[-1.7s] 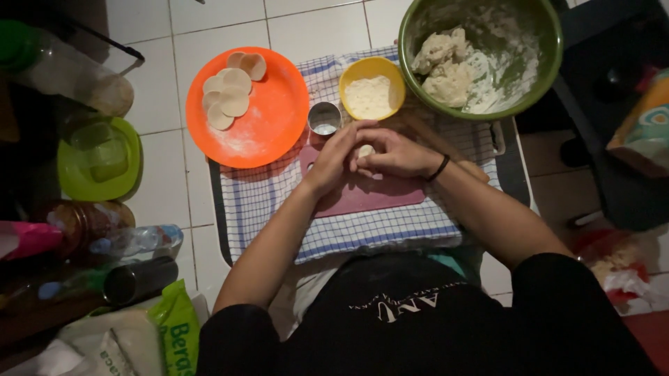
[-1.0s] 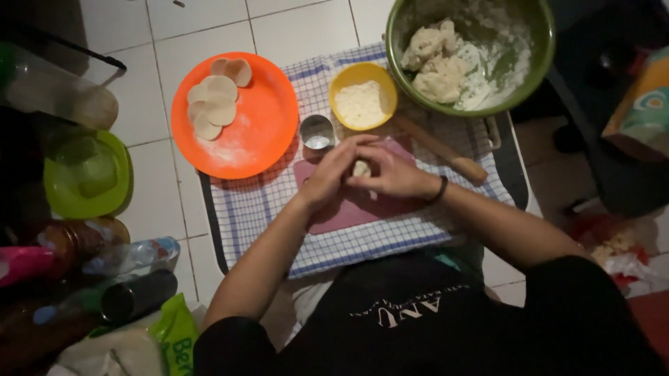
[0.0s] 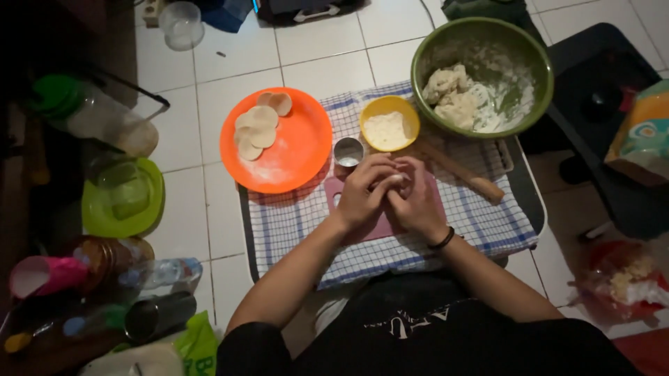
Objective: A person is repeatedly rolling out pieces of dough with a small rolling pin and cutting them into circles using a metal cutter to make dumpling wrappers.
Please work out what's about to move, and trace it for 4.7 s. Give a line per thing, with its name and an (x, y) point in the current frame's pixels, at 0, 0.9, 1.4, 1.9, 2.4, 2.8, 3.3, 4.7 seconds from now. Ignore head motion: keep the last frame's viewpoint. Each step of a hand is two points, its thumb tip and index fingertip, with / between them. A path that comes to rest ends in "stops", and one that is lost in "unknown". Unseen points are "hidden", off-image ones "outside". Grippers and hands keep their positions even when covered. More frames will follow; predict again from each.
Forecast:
small piece of dough: (400, 180) (389, 172) (386, 171) (385, 174) (386, 173) (382, 169) (399, 169) (386, 179)
left hand: (399, 177)/(400, 172) (393, 175)/(393, 169) (391, 173)/(394, 162) (387, 177)/(389, 163) (389, 173)/(389, 159) (387, 169)/(385, 151) (404, 176)/(404, 166) (384, 171)/(383, 173)
right hand: (391, 187)/(397, 157) (394, 179)/(394, 163) (391, 179)/(390, 169) (390, 179)/(388, 169) (389, 178)/(387, 166) (390, 175)/(390, 166) (408, 165)/(403, 165) (389, 177)/(387, 173)

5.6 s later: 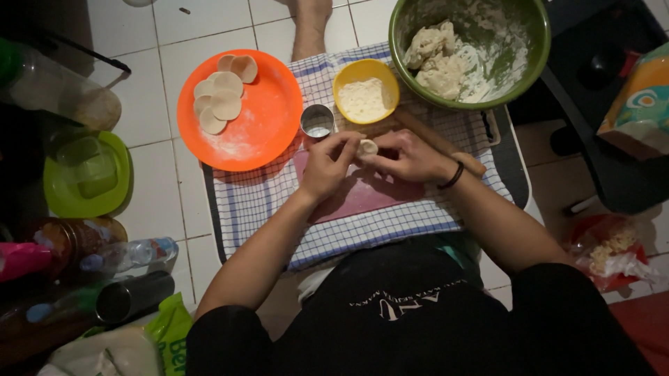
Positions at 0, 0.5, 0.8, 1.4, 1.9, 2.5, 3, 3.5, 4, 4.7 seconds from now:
left hand: (356, 136)/(365, 137) (370, 149)/(369, 150) (365, 145)/(369, 147) (368, 149)/(368, 150) (370, 153)/(368, 147) (374, 159)/(370, 148) (369, 155)/(364, 152) (371, 159)/(367, 148) (362, 143)/(366, 137) (368, 150)/(366, 145)

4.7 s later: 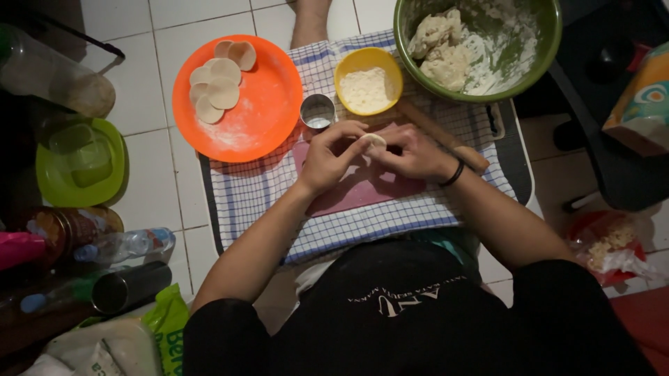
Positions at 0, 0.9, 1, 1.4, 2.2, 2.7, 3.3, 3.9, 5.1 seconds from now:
small piece of dough: (374, 142) (369, 148) (368, 146) (368, 143) (372, 134) (371, 140) (371, 150) (368, 154) (367, 143)
left hand: (369, 141)/(367, 136) (369, 144)/(368, 140) (365, 139)/(364, 136) (372, 142)/(369, 139) (376, 151)/(370, 126) (368, 145)/(374, 125) (365, 138)/(367, 151) (373, 148)/(366, 161) (368, 143)/(368, 148)
right hand: (364, 151)/(377, 164) (357, 156)/(372, 166) (358, 162)/(372, 164) (359, 153)/(371, 163) (373, 139)/(370, 115) (365, 142)/(371, 150) (362, 155)/(379, 161) (366, 157)/(373, 168) (364, 147)/(377, 156)

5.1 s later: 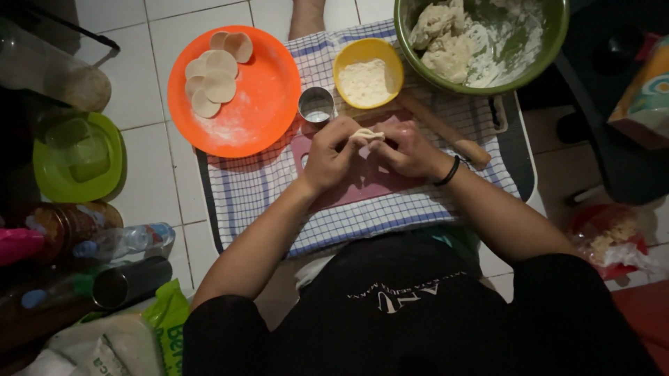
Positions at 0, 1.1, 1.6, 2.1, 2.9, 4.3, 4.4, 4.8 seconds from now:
small piece of dough: (367, 136) (376, 144) (377, 147) (375, 150) (380, 149) stops
left hand: (368, 135)/(369, 141) (367, 134)/(366, 137) (377, 149)/(374, 137) (373, 144)/(368, 143) (369, 140)/(366, 153) stops
right hand: (364, 140)/(377, 149) (360, 152)/(378, 159) (367, 156)/(385, 161) (362, 160)/(383, 164) (367, 150)/(379, 164) (359, 159)/(375, 158) (356, 162)/(374, 160) (362, 155)/(377, 159)

